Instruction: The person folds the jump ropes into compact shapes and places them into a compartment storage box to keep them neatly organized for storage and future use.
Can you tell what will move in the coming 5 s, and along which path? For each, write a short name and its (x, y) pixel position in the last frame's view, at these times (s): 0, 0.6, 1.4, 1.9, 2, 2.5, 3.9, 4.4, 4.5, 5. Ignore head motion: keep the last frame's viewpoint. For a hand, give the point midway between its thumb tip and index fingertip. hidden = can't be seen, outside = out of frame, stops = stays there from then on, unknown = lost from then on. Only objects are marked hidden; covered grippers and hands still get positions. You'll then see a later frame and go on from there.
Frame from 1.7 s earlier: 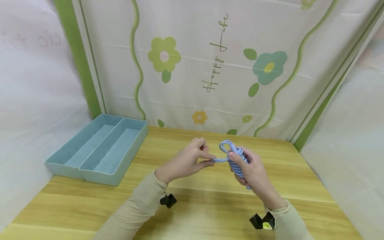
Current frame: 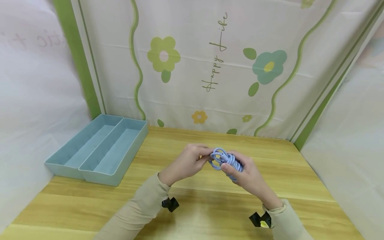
light blue jump rope: (230, 164) (229, 167) (229, 170) (226, 171) (225, 172) (224, 172) (216, 182) stops
left hand: (216, 155) (216, 160) (220, 162) (217, 165) (216, 165) (214, 160) (204, 151) stops
right hand: (222, 163) (220, 168) (218, 170) (216, 172) (215, 174) (213, 177) (208, 190) (207, 189) (207, 189) (207, 192)

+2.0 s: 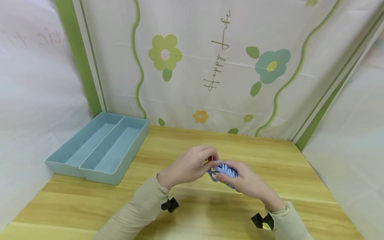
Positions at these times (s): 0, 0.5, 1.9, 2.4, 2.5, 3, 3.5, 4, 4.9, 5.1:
light blue jump rope: (227, 172) (225, 173) (217, 183) (217, 183) (217, 183) (215, 184) (213, 188) (210, 190) (226, 169) (232, 166)
left hand: (218, 165) (215, 160) (206, 151) (203, 152) (203, 152) (206, 152) (209, 154) (209, 155) (211, 142) (214, 150)
right hand: (216, 174) (215, 178) (209, 190) (208, 189) (208, 190) (208, 193) (207, 197) (205, 199) (221, 165) (227, 156)

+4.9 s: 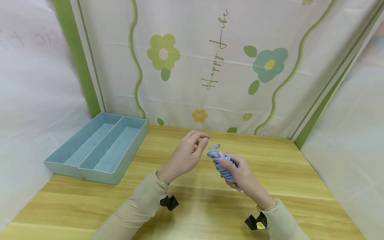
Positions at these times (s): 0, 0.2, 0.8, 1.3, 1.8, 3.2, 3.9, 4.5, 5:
light blue jump rope: (225, 167) (230, 164) (230, 159) (223, 156) (221, 156) (221, 155) (221, 155) (222, 155) (218, 157)
left hand: (209, 141) (213, 149) (224, 162) (224, 160) (223, 160) (226, 161) (228, 161) (227, 161) (224, 164)
right hand: (219, 163) (225, 154) (229, 149) (227, 148) (225, 149) (226, 149) (226, 150) (225, 149) (222, 152)

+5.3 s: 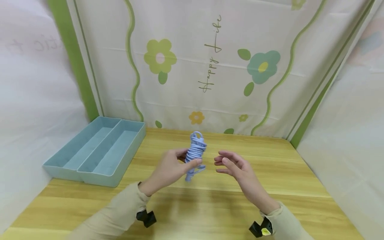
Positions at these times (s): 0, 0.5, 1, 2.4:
light blue jump rope: (195, 155) (157, 142) (133, 138) (115, 154)
left hand: (200, 160) (162, 147) (134, 144) (111, 163)
right hand: (221, 157) (226, 159) (229, 159) (230, 161)

